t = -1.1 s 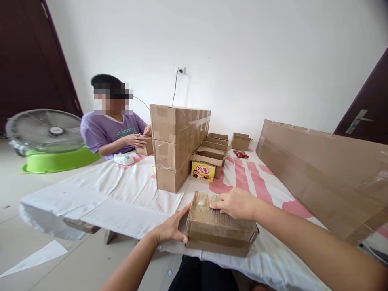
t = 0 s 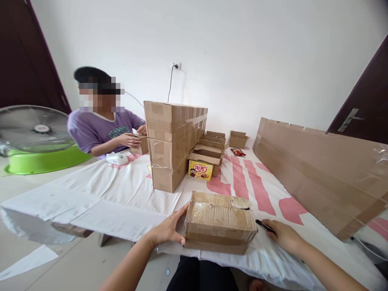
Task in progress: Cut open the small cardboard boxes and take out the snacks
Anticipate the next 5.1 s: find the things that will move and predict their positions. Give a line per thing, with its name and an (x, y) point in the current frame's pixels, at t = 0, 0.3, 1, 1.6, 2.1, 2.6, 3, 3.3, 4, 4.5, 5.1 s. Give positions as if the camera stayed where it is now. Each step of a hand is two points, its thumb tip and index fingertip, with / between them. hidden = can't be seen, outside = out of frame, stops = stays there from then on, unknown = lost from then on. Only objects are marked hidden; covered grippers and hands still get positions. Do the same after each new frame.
small cardboard box with shiny taped flaps: (219, 223) (220, 224) (223, 221) (224, 220) (224, 220) (224, 220) (237, 218) stops
green utility knife: (266, 226) (308, 228) stops
left hand: (183, 246)/(190, 202) (183, 247)/(192, 202) (186, 200)/(189, 194) (197, 208)/(200, 212) (195, 206)/(196, 210) (189, 198)/(193, 202) (210, 236)/(212, 245) (222, 268)/(226, 275) (239, 288)/outside outside (197, 233)/(199, 227)
right hand: (270, 231)/(261, 224) (256, 203)/(251, 196) (207, 228)/(202, 216) (208, 227)/(204, 216) (208, 228)/(204, 217) (207, 230)/(204, 221) (220, 250)/(221, 238) (252, 264)/(252, 270) (261, 290)/(260, 290) (283, 268)/(281, 273) (315, 261)/(313, 253)

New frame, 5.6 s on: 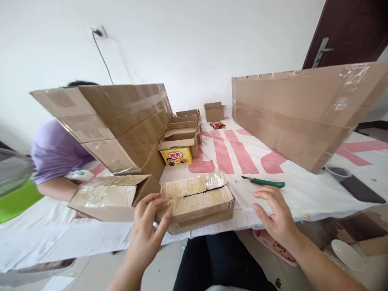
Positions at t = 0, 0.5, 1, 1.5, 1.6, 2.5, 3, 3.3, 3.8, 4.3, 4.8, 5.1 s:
small cardboard box with shiny taped flaps: (196, 202) (192, 206) (192, 214) (194, 210) (194, 211) (198, 214) (198, 214) (199, 213) (199, 217) (186, 182) (176, 186) (176, 186)
colorful plastic snack bag: hidden hidden (192, 211) (192, 211) (192, 211) (192, 211) (192, 211) (192, 210) (191, 196) (221, 167) (196, 151) (174, 143)
left hand: (167, 211)/(166, 204) (172, 211)/(171, 206) (174, 240)/(182, 239) (191, 248)/(193, 249) (192, 248)/(194, 250) (182, 225)/(191, 214) (182, 224)/(191, 216) (182, 224)/(191, 216) (181, 217)/(191, 209) (174, 181)/(182, 176) (190, 140)/(188, 141) (162, 136)/(165, 137)
right hand: (256, 204)/(253, 198) (202, 217)/(209, 194) (223, 204)/(224, 206) (209, 187)/(203, 180) (205, 182)/(202, 180) (194, 196)/(195, 192) (197, 211)/(196, 206) (204, 210)/(201, 198) (203, 176)/(203, 178) (235, 153)/(231, 158) (205, 141)/(205, 141) (210, 141)/(210, 133)

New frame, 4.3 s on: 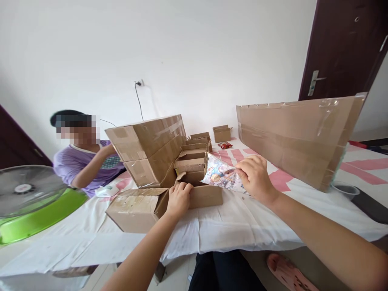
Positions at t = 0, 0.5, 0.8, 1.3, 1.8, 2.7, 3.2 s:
colorful plastic snack bag: (223, 174) (207, 166) (190, 161) (197, 166) (203, 198) (202, 184) (206, 176)
left hand: (187, 194)/(194, 190) (202, 158)/(200, 159) (180, 156)/(181, 156) (191, 161)/(190, 160) (193, 197)/(189, 184) (200, 192)/(204, 181) (205, 181)/(208, 173)
right hand: (237, 168)/(234, 172) (214, 159)/(213, 160) (218, 160)/(218, 153) (205, 168)/(206, 162) (210, 205)/(213, 191) (211, 200)/(214, 190) (211, 202)/(212, 194)

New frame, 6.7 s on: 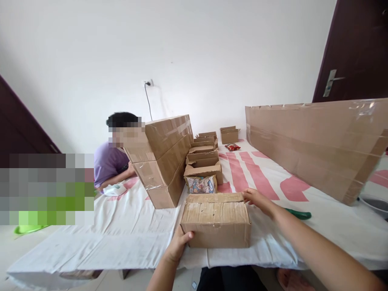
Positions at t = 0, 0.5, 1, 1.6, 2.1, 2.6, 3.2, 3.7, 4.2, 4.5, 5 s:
green utility knife: (296, 213) (266, 188) (199, 205) (194, 207) (196, 211) (246, 213) (284, 214) (268, 214) hidden hidden hidden
small taped brown cardboard box: (216, 220) (221, 223) (222, 227) (222, 228) (222, 229) (222, 224) (222, 224) (222, 224) (221, 227) stops
right hand: (241, 195)/(243, 197) (270, 195)/(264, 186) (205, 206)/(196, 205) (210, 205)/(194, 205) (212, 210)/(206, 211) unknown

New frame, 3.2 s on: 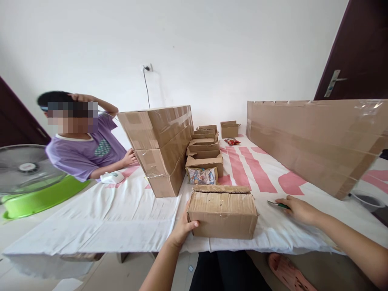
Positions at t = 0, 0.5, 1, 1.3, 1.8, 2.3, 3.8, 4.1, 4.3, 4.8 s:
green utility knife: (281, 205) (302, 207) stops
right hand: (285, 208)/(276, 201) (229, 179)/(224, 177) (209, 201)/(203, 193) (211, 200)/(200, 195) (204, 195)/(201, 195) (206, 193)/(202, 192) (207, 197)/(203, 196) (205, 195)/(202, 192) (204, 192)/(203, 191) (208, 186)/(205, 187)

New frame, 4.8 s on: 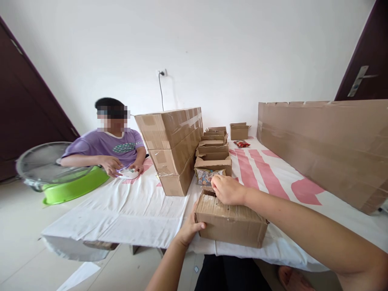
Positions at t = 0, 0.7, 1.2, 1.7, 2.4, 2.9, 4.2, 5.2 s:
small taped brown cardboard box: (231, 220) (230, 220) (231, 220) (223, 213) (227, 215) (228, 214) (234, 212) (235, 217)
left hand: (204, 226)/(203, 196) (204, 225)/(203, 195) (204, 224)/(204, 196) (205, 219)/(205, 201) (205, 222)/(206, 200) (204, 222)/(206, 202) (250, 207)/(257, 203) (253, 204)/(252, 206)
right hand: (215, 188)/(213, 189) (216, 193)/(213, 195) (231, 196)/(225, 201) (334, 239)/(329, 238) (274, 222)/(274, 208) (257, 222)/(259, 213) (257, 223)/(258, 216) (256, 225)/(258, 216)

